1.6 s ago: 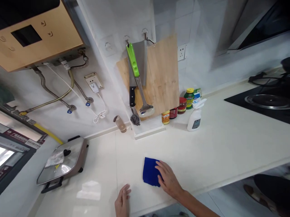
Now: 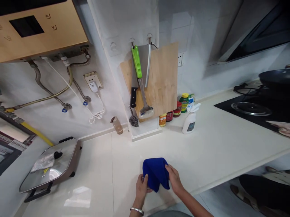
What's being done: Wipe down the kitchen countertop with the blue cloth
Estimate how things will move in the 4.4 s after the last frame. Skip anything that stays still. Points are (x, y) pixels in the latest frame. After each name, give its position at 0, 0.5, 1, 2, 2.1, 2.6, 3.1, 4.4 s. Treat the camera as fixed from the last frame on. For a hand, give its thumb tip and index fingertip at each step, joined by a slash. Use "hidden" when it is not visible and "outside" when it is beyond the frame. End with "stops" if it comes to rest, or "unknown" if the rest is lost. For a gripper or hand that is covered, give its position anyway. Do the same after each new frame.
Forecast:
blue cloth: (155, 172) (152, 160) (151, 172) (151, 172) (152, 177) (152, 179) (150, 175) (141, 177)
left hand: (148, 174)/(148, 176) (136, 160)/(136, 161) (128, 186)/(134, 183) (135, 184)/(139, 183) (135, 196)/(139, 194) (137, 200)/(135, 199) (130, 171)/(130, 171) (125, 186)/(126, 182)
right hand: (165, 166)/(161, 168) (169, 151)/(165, 152) (177, 171)/(172, 174) (175, 186)/(168, 185) (178, 193)/(171, 192) (171, 181)/(165, 179) (158, 160)/(155, 158) (146, 167)/(149, 168)

